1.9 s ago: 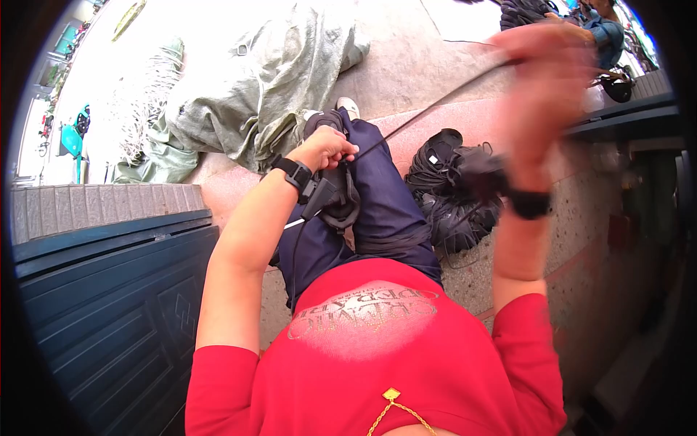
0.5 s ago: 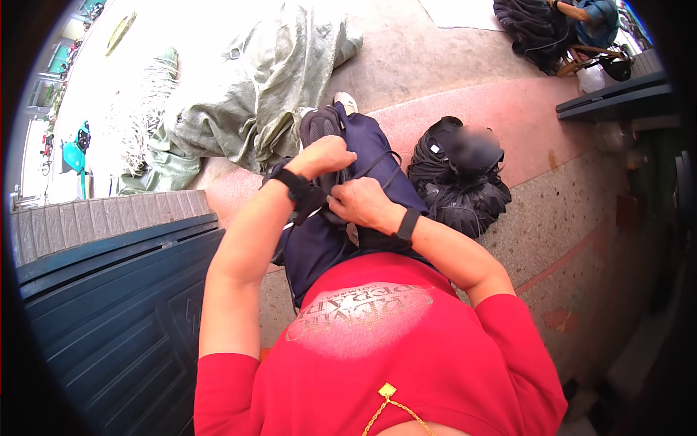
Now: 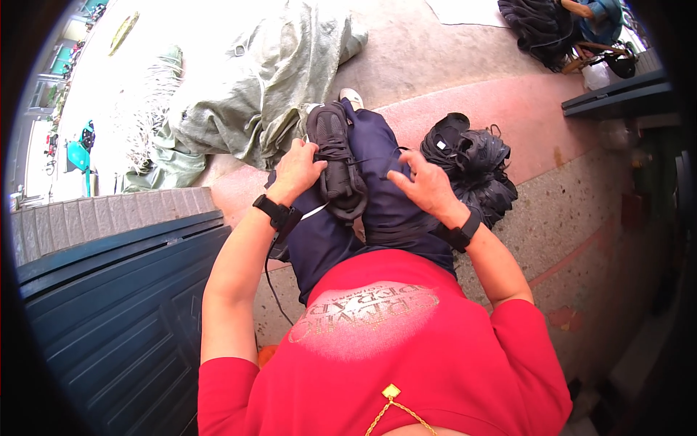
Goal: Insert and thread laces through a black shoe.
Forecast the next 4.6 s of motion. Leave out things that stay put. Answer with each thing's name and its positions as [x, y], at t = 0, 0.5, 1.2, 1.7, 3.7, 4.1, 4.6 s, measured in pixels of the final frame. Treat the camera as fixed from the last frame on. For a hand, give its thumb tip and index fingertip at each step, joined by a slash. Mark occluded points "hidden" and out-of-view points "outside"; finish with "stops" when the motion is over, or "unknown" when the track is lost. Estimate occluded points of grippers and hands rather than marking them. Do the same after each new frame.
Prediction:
black shoelace: [357, 160] [335, 152] [343, 144] [432, 139] [357, 165] stops
left hand: [323, 162]/[312, 154] [310, 164]/[307, 163] [283, 157]/[280, 151] [311, 149]/[311, 146] [327, 168]/[323, 168] [325, 163]/[320, 164] [335, 168]/[332, 166]
right hand: [395, 174]/[405, 168] [333, 168]/[333, 166] [403, 109]/[408, 127] [666, 139]/[661, 153] [340, 191]/[352, 201] stops

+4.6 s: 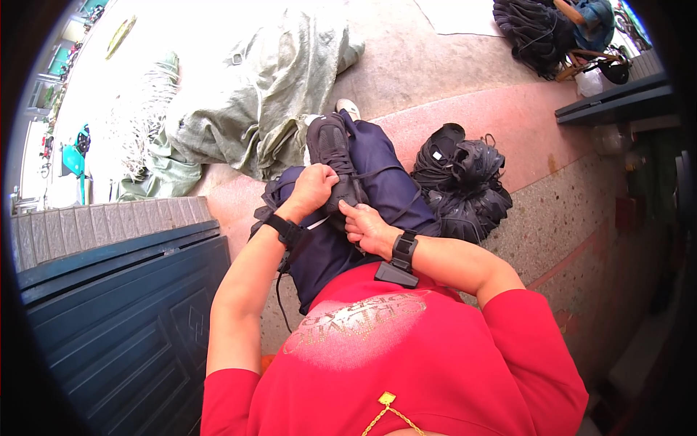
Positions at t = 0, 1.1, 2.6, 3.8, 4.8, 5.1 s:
black shoelace: [359, 174] [340, 171] [334, 180] stops
left hand: [336, 179]/[333, 178] [338, 173]/[334, 165] [337, 204]/[336, 196] [312, 180]/[314, 167] [167, 179]/[169, 175] [103, 225]/[106, 232]
right hand: [340, 203]/[353, 212] [348, 179]/[351, 172] [345, 178]/[345, 177] [343, 170]/[346, 168] [474, 128]/[475, 128] [562, 177]/[559, 175]

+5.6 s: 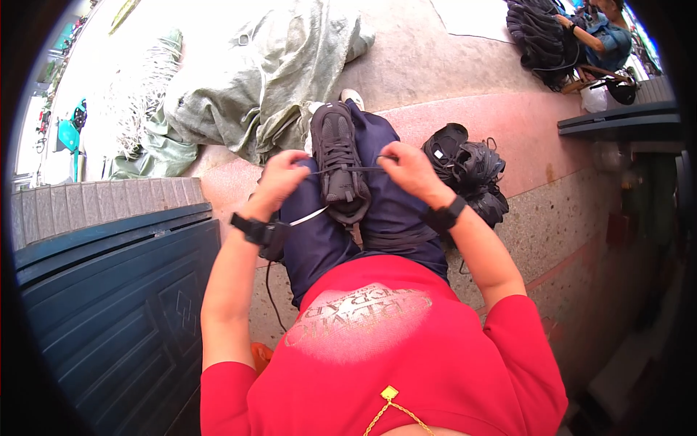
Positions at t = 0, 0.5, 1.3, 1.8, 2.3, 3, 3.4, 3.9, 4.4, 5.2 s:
black shoelace: [341, 168] [346, 166] [346, 164] [346, 163] [342, 161] [352, 162] [350, 164] [348, 165] [350, 165] [357, 165]
left hand: [307, 168]/[308, 157] [332, 171]/[331, 170] [337, 165]/[324, 168] [105, 150]/[110, 149] [322, 157]/[317, 158] [337, 172]/[330, 166] [323, 149]/[326, 148] [336, 166]/[332, 172] [338, 171]/[330, 172] [240, 126]/[239, 133]
right hand: [382, 161]/[385, 157] [369, 179]/[360, 166] [358, 158]/[367, 167] [486, 136]/[483, 140] [363, 157]/[365, 158] [373, 169]/[373, 160] [378, 157]/[379, 163] [368, 171]/[379, 185] [368, 173]/[381, 185] [416, 157]/[414, 158]

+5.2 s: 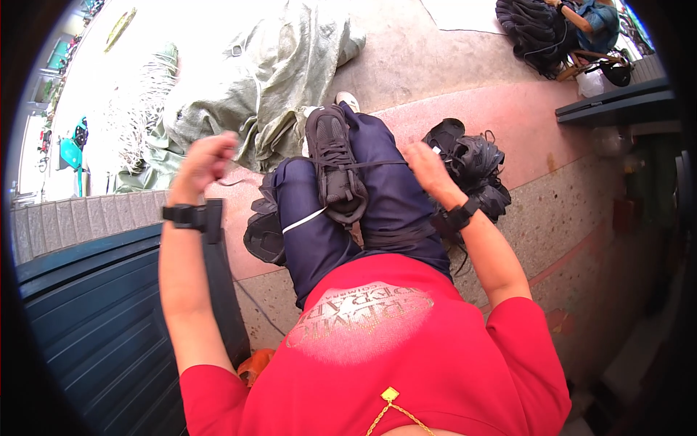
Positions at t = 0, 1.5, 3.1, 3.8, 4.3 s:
black shoelace: [348, 166] [335, 160] [371, 136] [348, 155] [327, 145]
left hand: [232, 137]/[231, 143] [320, 178]/[317, 175] [362, 144]/[351, 134] [313, 171]/[312, 167] [296, 167]/[291, 166]
right hand: [407, 153]/[406, 154] [355, 171]/[362, 169] [432, 85]/[420, 95] [333, 184]/[336, 181] [345, 120]/[365, 134]

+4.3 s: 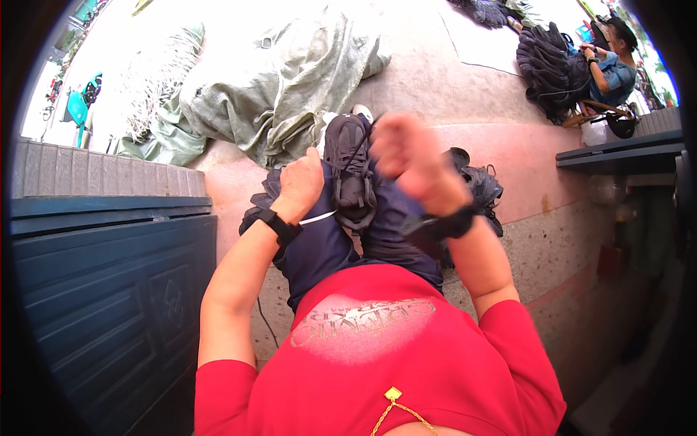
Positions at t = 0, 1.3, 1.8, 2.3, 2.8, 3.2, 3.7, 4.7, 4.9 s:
black shoelace: [357, 147] [347, 173] [319, 171] [345, 175] [354, 176] [356, 175] [356, 174] [383, 157] [400, 150]
left hand: [316, 164]/[312, 161] [290, 161]/[291, 158] [170, 131]/[169, 137] [322, 182]/[324, 187] [334, 182]/[331, 181] [338, 178]/[335, 181] [343, 186]/[333, 182] [372, 150]/[363, 139] [380, 164]/[371, 153]
right hand: [387, 127]/[403, 143] [384, 183]/[384, 185] [369, 183]/[369, 184] [372, 193]/[383, 186] [380, 189]/[383, 183] [379, 188]/[381, 183] [377, 189]/[380, 180] [377, 179]/[375, 175] [440, 130]/[444, 131]

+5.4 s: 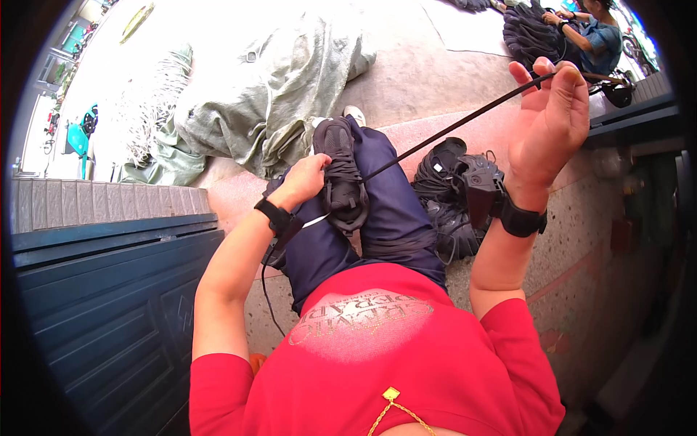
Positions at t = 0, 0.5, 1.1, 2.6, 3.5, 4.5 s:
black shoelace: [441, 134] [408, 160] [348, 175] [351, 170] [386, 130] [338, 179]
left hand: [324, 171]/[328, 161] [346, 183]/[352, 180] [358, 165]/[359, 177] [322, 189]/[320, 186] [350, 173]/[353, 160] [271, 176]/[272, 170]
right hand: [574, 75]/[557, 61] [484, 92]/[459, 99] [359, 150]/[351, 165] [333, 192]/[336, 188] [490, 70]/[474, 93] [380, 184]/[377, 182]

